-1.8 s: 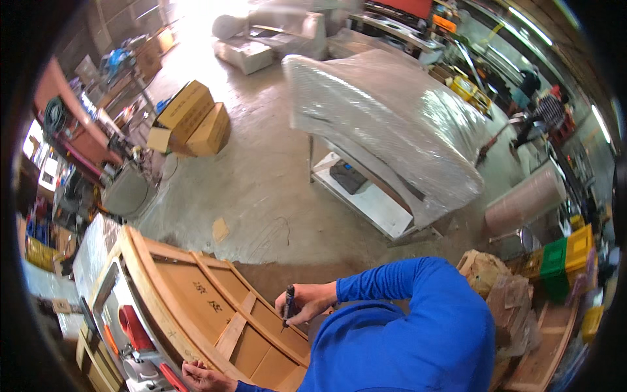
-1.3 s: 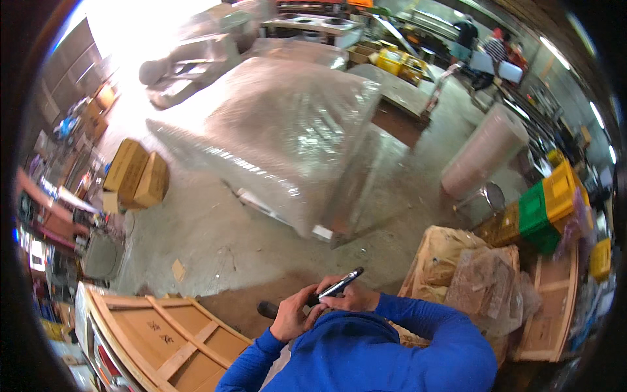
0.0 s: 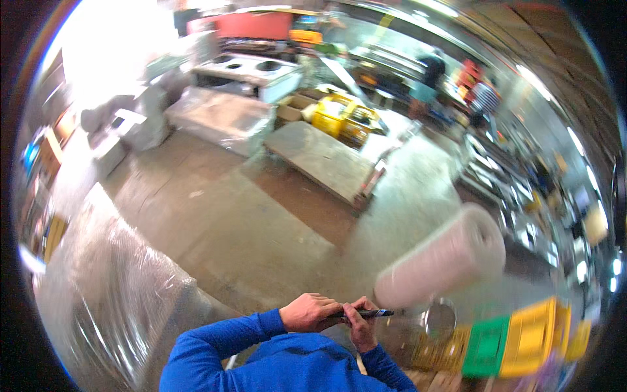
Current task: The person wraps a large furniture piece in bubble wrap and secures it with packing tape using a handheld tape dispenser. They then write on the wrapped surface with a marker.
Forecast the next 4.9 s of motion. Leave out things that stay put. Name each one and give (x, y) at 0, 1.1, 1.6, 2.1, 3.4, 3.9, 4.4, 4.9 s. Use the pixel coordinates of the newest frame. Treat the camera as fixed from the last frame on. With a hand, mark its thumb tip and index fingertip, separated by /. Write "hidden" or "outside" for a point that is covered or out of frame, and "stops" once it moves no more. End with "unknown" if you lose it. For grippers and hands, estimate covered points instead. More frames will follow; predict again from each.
right hand: (347, 306)/(351, 313) (163, 26)/(162, 30) (92, 81)/(96, 80) (55, 128)/(53, 138) unknown

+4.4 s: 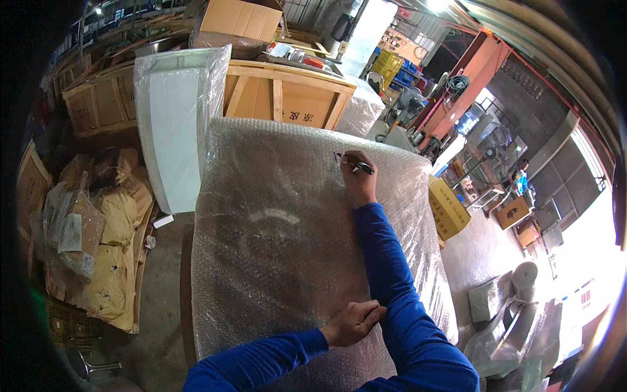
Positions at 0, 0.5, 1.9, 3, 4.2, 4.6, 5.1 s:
black marker pen: (359, 165) (363, 165) (370, 168) (378, 169) (392, 178) (374, 177) (375, 175)
right hand: (345, 162)/(347, 158) (350, 159)/(352, 156) (359, 160)/(360, 159) (366, 162)/(368, 161) (376, 167)/(377, 166) (360, 171)/(363, 165) (359, 171)/(361, 166)

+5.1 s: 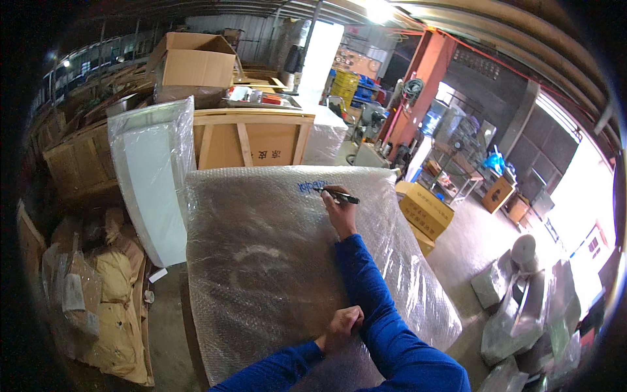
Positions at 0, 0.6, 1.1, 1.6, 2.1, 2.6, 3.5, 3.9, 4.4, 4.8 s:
black marker pen: (339, 196) (331, 199) (331, 201) (330, 203) (328, 200) (340, 201) (339, 199) (347, 197) (354, 199) (340, 204)
right hand: (324, 195)/(324, 190) (320, 201)/(320, 197) (319, 201)/(318, 195) (315, 204)/(314, 199) (317, 202)/(316, 197) (324, 200)/(325, 198) (328, 197)/(330, 197) (333, 197)/(335, 196) (344, 193)/(345, 190) (326, 202)/(324, 201)

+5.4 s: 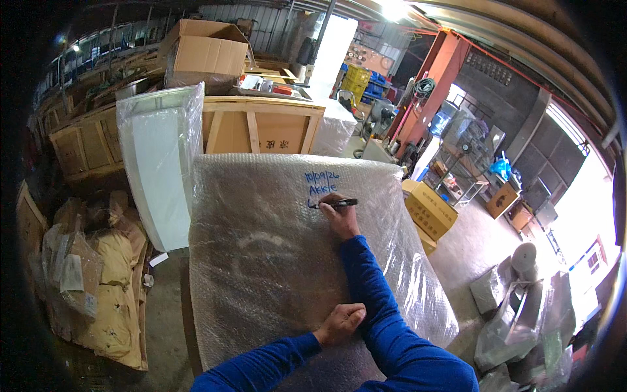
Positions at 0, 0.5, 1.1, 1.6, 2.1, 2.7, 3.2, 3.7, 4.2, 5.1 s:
black marker pen: (339, 203) (343, 199) (348, 200) (353, 200) (352, 199) (357, 201) (359, 200) (381, 207) (374, 204) (352, 212)
right hand: (321, 205)/(321, 204) (329, 199)/(330, 199) (334, 200)/(334, 202) (337, 198)/(338, 199) (341, 198)/(342, 201) (344, 198)/(346, 202) (349, 197)/(350, 201) (380, 198)/(375, 201) (369, 196)/(366, 200) (338, 208)/(336, 203)

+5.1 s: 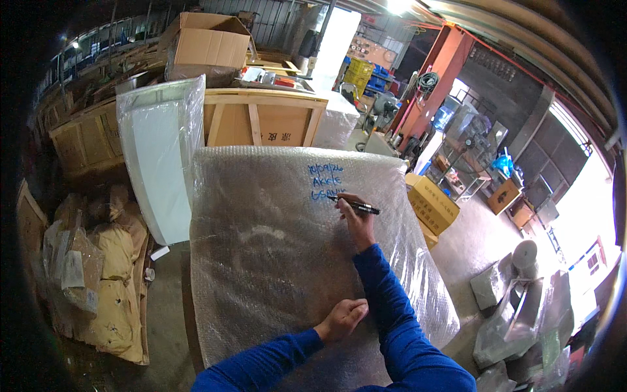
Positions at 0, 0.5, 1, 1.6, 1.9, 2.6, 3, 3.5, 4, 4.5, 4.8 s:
black marker pen: (355, 205) (349, 209) (342, 211) (346, 214) (338, 213) (344, 205) (358, 210) (451, 320) (487, 361) (510, 358) (488, 359)
left hand: (365, 306)/(360, 318) (368, 307)/(361, 316) (368, 308)/(361, 317) (369, 308)/(361, 317) (369, 310)/(361, 318) (354, 304)/(349, 315) (346, 305)/(334, 313) (361, 288)/(352, 278) (452, 277)/(446, 270) (450, 265)/(442, 261) (338, 271)/(326, 267)
right hand: (341, 201)/(339, 196) (333, 208)/(332, 203) (328, 209)/(326, 203) (329, 214)/(328, 212) (325, 211)/(324, 208) (328, 198)/(327, 199) (345, 200)/(342, 202) (447, 318)/(443, 317) (488, 355)/(487, 354) (511, 353)/(512, 349) (485, 357)/(487, 350)

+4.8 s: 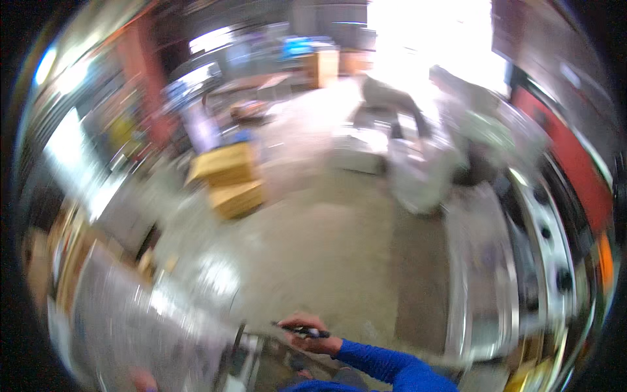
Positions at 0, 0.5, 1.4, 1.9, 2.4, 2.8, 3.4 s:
black marker pen: (303, 331) (125, 351) (100, 327) (98, 327) (98, 318) (97, 319) (99, 312)
left hand: (135, 359)/(135, 360) outside (129, 380)/(140, 385) (129, 378)/(141, 386) (131, 377)/(142, 385) (132, 377)/(143, 384) (126, 380)/(138, 388)
right hand: (288, 336)/(281, 326) (125, 359)/(118, 351) (101, 336)/(100, 331) (99, 333)/(99, 330) (99, 326)/(99, 324) (98, 328)/(98, 326) (96, 316)/(99, 317)

